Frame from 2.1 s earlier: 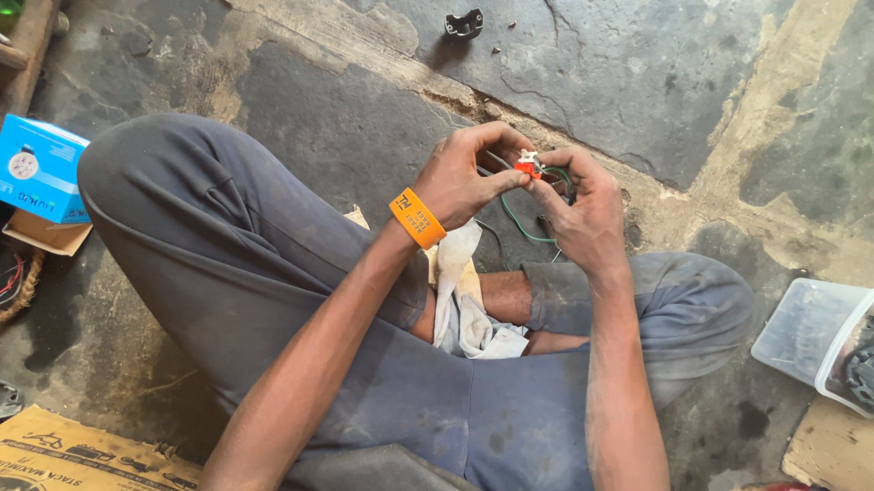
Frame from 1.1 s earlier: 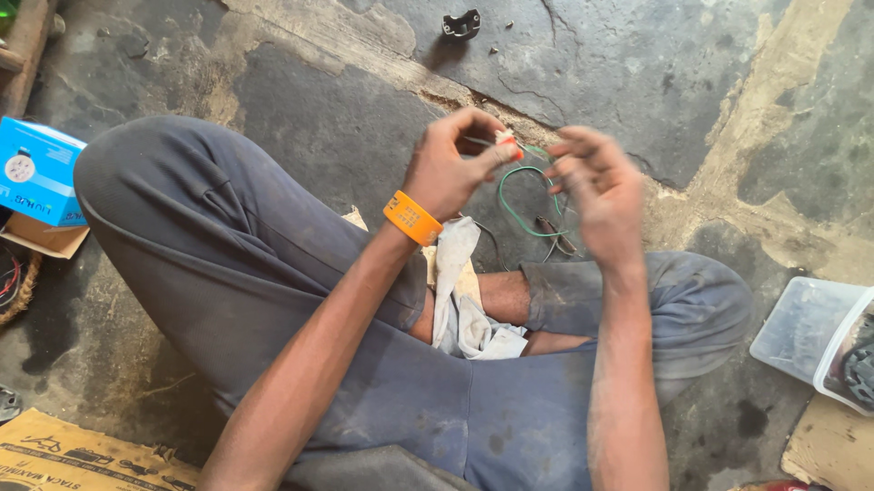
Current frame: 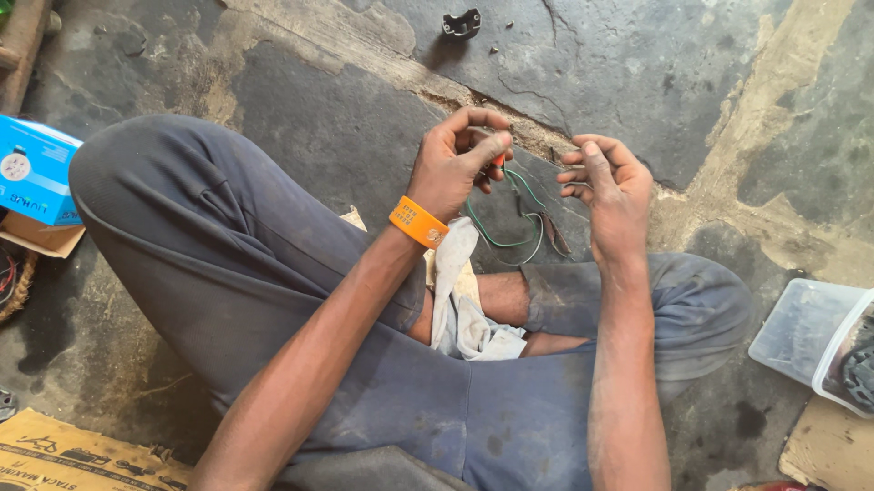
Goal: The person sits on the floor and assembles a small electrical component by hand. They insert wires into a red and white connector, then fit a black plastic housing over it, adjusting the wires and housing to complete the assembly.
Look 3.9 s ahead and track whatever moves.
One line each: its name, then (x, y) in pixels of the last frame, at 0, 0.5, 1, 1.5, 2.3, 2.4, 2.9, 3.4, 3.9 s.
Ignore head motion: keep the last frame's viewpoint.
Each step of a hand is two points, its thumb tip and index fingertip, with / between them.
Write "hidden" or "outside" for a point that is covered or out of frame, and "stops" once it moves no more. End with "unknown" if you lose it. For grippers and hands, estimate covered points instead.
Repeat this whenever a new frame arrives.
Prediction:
red and white connector with wires: (498, 158) (497, 157) (492, 152) (494, 152) (485, 141) (484, 140) (516, 170) (519, 161) (517, 162)
left hand: (506, 139)/(506, 130) (500, 136)/(506, 137) (489, 134)/(506, 127) (484, 135)/(508, 128) (490, 121)/(481, 118) (486, 118)/(479, 116) (520, 161)/(509, 154) (514, 165)/(519, 134) (514, 176)/(507, 149)
right hand: (592, 147)/(576, 141) (559, 156)/(545, 152) (541, 166)/(523, 170) (531, 174)/(517, 182) (530, 178)/(522, 178) (531, 177)/(523, 177) (516, 184)/(522, 167) (519, 181)/(530, 161) (519, 182)/(534, 154)

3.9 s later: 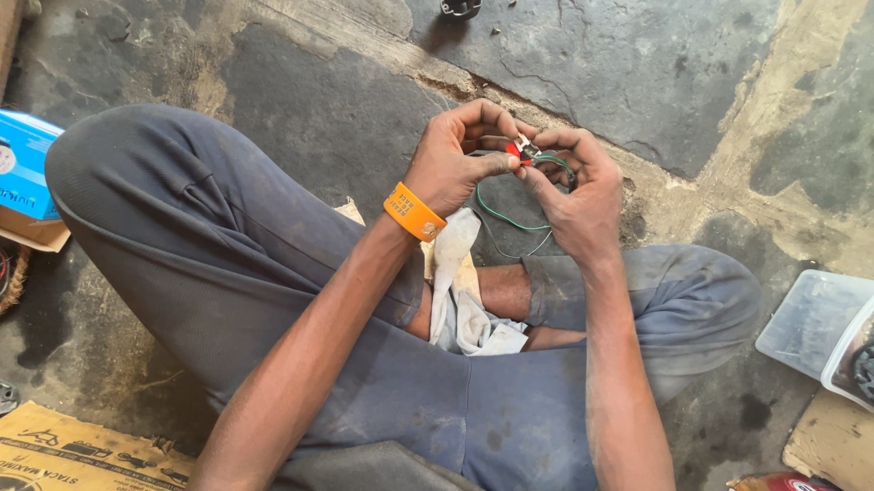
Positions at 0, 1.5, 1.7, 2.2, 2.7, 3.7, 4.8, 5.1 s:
left hand: (517, 164)/(510, 137) (526, 154)/(496, 151) (522, 160)/(501, 152) (522, 151)/(492, 149) (527, 160)/(493, 148) (529, 158)/(523, 128) (523, 155)/(519, 135) (520, 153)/(517, 137)
right hand: (522, 170)/(538, 141) (517, 175)/(526, 152) (520, 174)/(526, 155) (515, 176)/(524, 158) (523, 177)/(534, 150) (533, 175)/(539, 150) (523, 173)/(532, 162) (522, 173)/(533, 160)

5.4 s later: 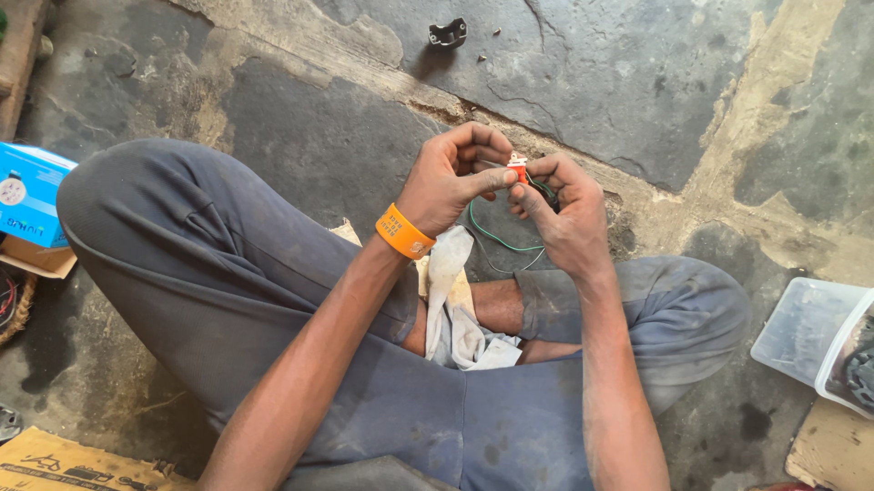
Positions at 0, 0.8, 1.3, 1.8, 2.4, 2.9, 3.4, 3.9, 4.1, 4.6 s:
red and white connector with wires: (518, 168) (519, 158) (533, 170) (530, 169) (541, 148) (542, 153) (523, 168) (520, 163) stops
black plastic housing: (448, 34) (448, 34) (448, 34) hidden hidden (465, 125) (485, 152) (480, 155) (489, 152) (493, 155)
left hand: (508, 174)/(504, 154) (508, 157)/(487, 128) (457, 95)/(450, 17) (455, 53)/(459, 22) (483, 58)/(464, 37) (491, 119)/(497, 122) (489, 140)/(502, 127) (494, 145)/(499, 132) (492, 140)/(497, 133) (484, 138)/(503, 140)
right hand: (514, 187)/(517, 174) (515, 175)/(515, 160) (541, 174)/(534, 173) (536, 168)/(529, 169) (535, 156)/(545, 151) (532, 170)/(535, 142) (528, 176)/(527, 146) (531, 173)/(526, 153) (533, 176)/(529, 155) (530, 176)/(537, 150)

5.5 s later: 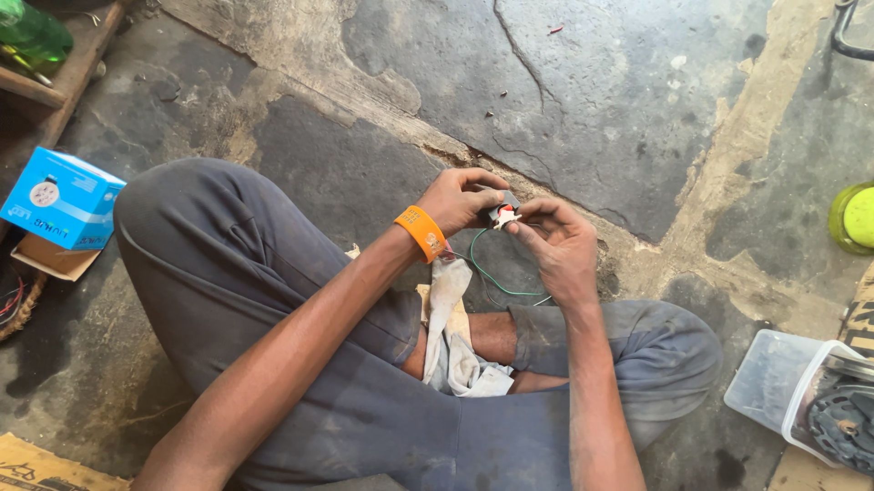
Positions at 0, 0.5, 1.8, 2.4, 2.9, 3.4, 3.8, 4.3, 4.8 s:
red and white connector with wires: (505, 214) (505, 213) (520, 204) (527, 212) (528, 214) (529, 216) (526, 210) (524, 205) (537, 217)
black plastic housing: (501, 206) (503, 204) (515, 206) (525, 208) (526, 209) (528, 213) (524, 208) (521, 198) (539, 219)
left hand: (500, 195)/(507, 191) (502, 197)/(504, 191) (520, 214)/(527, 192) (525, 210)/(523, 189) (520, 213)/(517, 191) (522, 212)/(517, 199) (517, 202)/(510, 194) (516, 200)/(516, 179) (526, 216)/(521, 180)
right hand: (514, 228)/(520, 210) (516, 222)/(521, 206) (540, 207)/(540, 198) (544, 209)/(538, 193) (543, 211)/(536, 190) (544, 214)/(540, 193) (540, 216)/(537, 191) (520, 226)/(539, 182) (545, 233)/(551, 183)

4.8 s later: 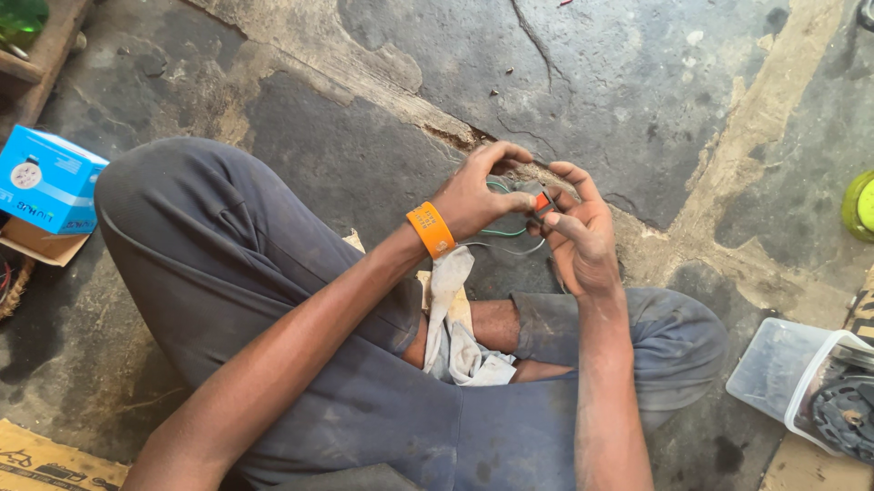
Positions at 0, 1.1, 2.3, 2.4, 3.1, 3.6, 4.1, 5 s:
red and white connector with wires: (541, 202) (544, 221) (531, 218) (530, 221) (535, 230) (543, 220) (548, 206) (522, 200)
black plastic housing: (544, 203) (544, 220) (534, 215) (531, 218) (536, 228) (545, 221) (542, 203) (535, 200)
left hand: (529, 201)/(525, 163) (526, 225)/(537, 198) (525, 233)/(540, 202) (522, 238)/(539, 206) (520, 238)/(535, 204) (535, 242)/(545, 207) (533, 213)/(549, 185) (524, 208)/(545, 178)
right hand: (550, 218)/(556, 166) (569, 227)/(559, 185) (555, 222)/(549, 202) (555, 224)/(551, 204) (552, 237)/(551, 214) (562, 221)/(560, 204) (571, 203)/(564, 190) (550, 204)/(557, 193)

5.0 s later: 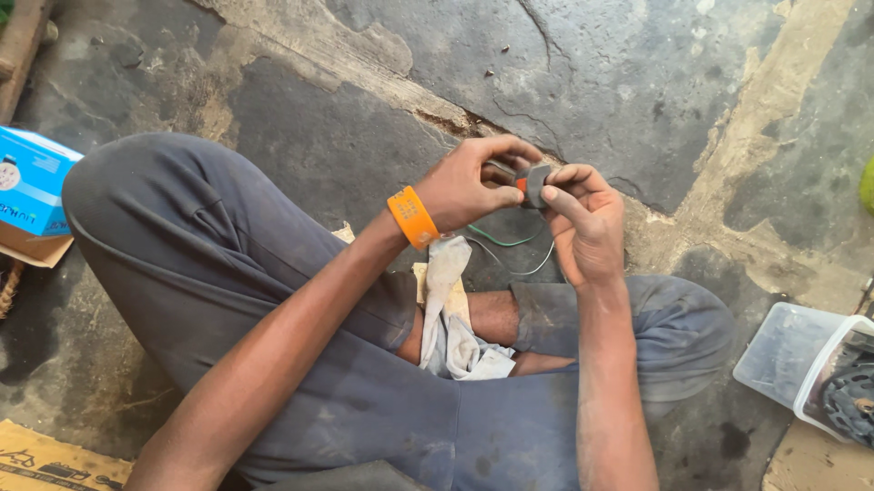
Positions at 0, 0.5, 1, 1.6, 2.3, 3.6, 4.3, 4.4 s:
black plastic housing: (535, 185) (521, 184) stops
left hand: (524, 194)/(545, 161) (511, 184)/(537, 165) (508, 181)/(537, 164) (507, 175)/(534, 167) (511, 184)/(534, 170) (516, 186)/(536, 168) (518, 167)/(535, 159) (517, 169)/(534, 160)
right hand: (551, 189)/(558, 177) (574, 183)/(583, 167) (538, 197)/(542, 185) (538, 192)/(543, 183) (536, 196)/(537, 180) (538, 192)/(547, 188) (550, 186)/(554, 177) (545, 188)/(551, 177)

